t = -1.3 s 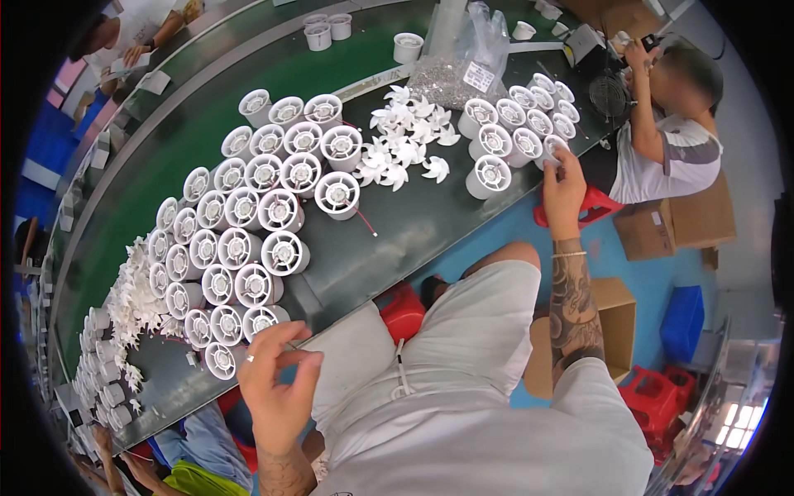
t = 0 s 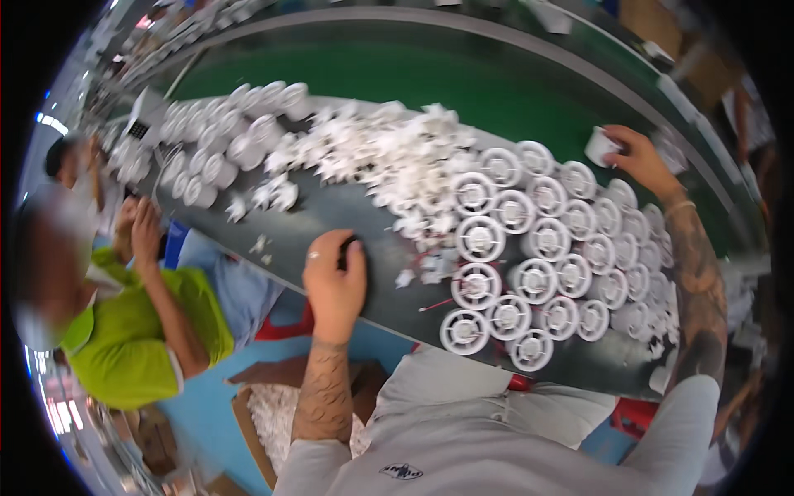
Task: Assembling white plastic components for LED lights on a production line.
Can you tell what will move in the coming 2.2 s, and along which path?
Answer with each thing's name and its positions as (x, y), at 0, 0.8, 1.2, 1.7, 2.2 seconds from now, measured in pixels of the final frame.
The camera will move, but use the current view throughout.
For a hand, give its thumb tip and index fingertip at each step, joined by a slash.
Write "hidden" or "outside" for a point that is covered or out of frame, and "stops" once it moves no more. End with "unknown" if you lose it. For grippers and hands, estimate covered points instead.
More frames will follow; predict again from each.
white cylindrical housing with red wire: (603, 146) (591, 375) (591, 362) (601, 397) (598, 404)
small white plastic fan impeller: hidden (278, 202) (372, 242) (589, 413) (584, 419)
left hand: (351, 244)/(346, 234) (288, 204)/(272, 192) (387, 253)/(394, 244) (577, 422)/(596, 408) (574, 416)/(586, 410)
right hand: (609, 158)/(603, 133) (570, 392)/(593, 376) (575, 374)/(595, 364) (627, 398)/(614, 386) (620, 403)/(615, 390)

